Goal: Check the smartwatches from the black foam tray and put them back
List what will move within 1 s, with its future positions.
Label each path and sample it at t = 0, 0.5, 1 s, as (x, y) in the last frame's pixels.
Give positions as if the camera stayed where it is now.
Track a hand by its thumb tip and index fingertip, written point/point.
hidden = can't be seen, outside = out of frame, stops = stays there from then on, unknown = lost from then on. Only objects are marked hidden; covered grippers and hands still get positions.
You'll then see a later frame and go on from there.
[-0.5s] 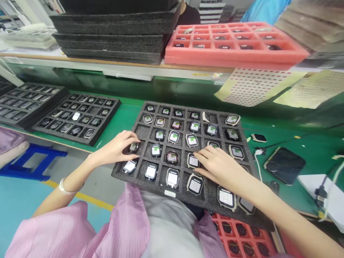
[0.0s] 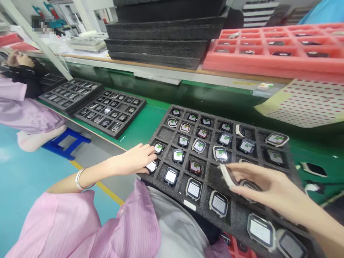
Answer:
dark smartwatch with white screen: (152, 166) (203, 145) (228, 156)
pale-edged smartwatch with white screen: (228, 176) (236, 169) (263, 180)
left hand: (148, 170)/(152, 162) (183, 159)/(191, 133) (214, 167)/(227, 147)
right hand: (228, 184)/(224, 166) (234, 180)/(230, 153) (277, 173)/(253, 158)

